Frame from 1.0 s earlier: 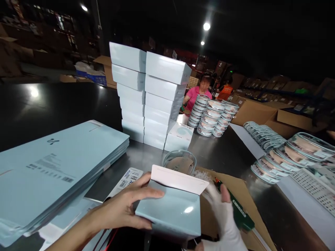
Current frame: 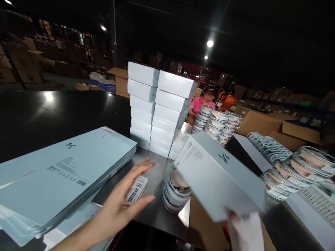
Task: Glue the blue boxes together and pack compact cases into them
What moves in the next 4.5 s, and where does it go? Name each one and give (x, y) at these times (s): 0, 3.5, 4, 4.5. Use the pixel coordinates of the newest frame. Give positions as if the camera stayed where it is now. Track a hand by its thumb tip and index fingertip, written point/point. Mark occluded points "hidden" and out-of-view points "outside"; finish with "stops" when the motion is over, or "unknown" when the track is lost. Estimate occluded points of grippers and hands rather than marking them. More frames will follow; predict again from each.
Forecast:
light blue cardboard box: (220, 178) (190, 137) stops
light blue cardboard box: (71, 166) (170, 243) (169, 250) outside
left hand: (151, 191)/(153, 168) outside/(169, 229) unknown

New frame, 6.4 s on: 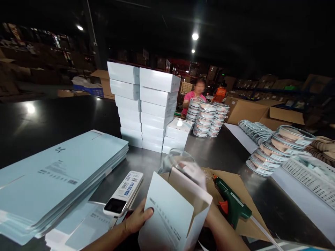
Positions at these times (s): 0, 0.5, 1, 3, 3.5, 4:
green hot glue gun: (231, 200) (231, 200) (231, 200) hidden (218, 205) (224, 195)
light blue cardboard box: (173, 216) (178, 210) (176, 207) (174, 195) (170, 198) (170, 196)
bunch of oval compact cases: hidden (218, 184) (188, 198) hidden hidden hidden
left hand: (151, 206)/(163, 195) (152, 225)/(169, 183) (144, 208)/(158, 186) (173, 202)/(174, 181) (164, 196)/(165, 177) (158, 207)/(164, 185)

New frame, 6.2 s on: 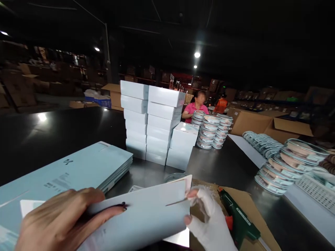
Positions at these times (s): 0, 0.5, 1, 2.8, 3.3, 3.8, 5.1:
green hot glue gun: (237, 218) (237, 218) (237, 218) hidden hidden hidden (241, 228)
light blue cardboard box: (136, 220) (145, 228) (169, 210) (167, 246) (169, 245) outside outside

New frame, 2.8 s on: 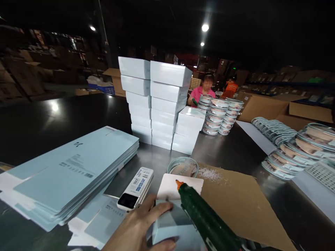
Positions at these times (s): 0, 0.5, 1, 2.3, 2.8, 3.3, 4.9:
light blue cardboard box: (175, 220) (178, 219) (178, 232) (181, 246) (140, 187) (191, 201) (182, 190)
left hand: (168, 243)/(173, 205) (163, 237)/(169, 206) (154, 248)/(161, 214) outside/(169, 198) (126, 187)/(132, 176) (174, 212)/(177, 173) (174, 194)/(179, 176)

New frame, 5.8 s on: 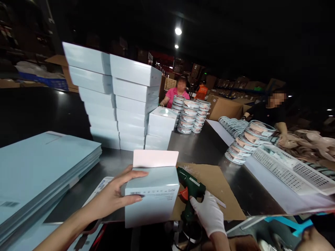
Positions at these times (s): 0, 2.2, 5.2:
green hot glue gun: (191, 188) hidden (207, 188)
light blue cardboard box: (152, 192) (153, 191) (163, 103)
light blue cardboard box: (34, 171) (34, 171) (151, 182)
left hand: (139, 194)/(144, 175) (130, 206)/(142, 180) (130, 187)/(140, 156)

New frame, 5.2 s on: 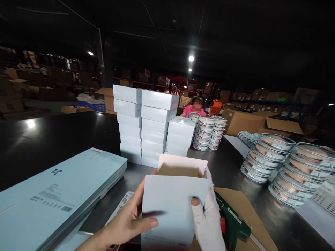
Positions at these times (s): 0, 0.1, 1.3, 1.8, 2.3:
green hot glue gun: (232, 222) (232, 222) (251, 239) (246, 238) (241, 238)
light blue cardboard box: (173, 206) (173, 206) outside outside outside
left hand: (153, 209)/(161, 176) (153, 197)/(164, 174) outside/(152, 239) outside/(170, 246) outside/(149, 238)
right hand: (192, 196)/(200, 172) (193, 196)/(196, 174) outside/(226, 237) unknown

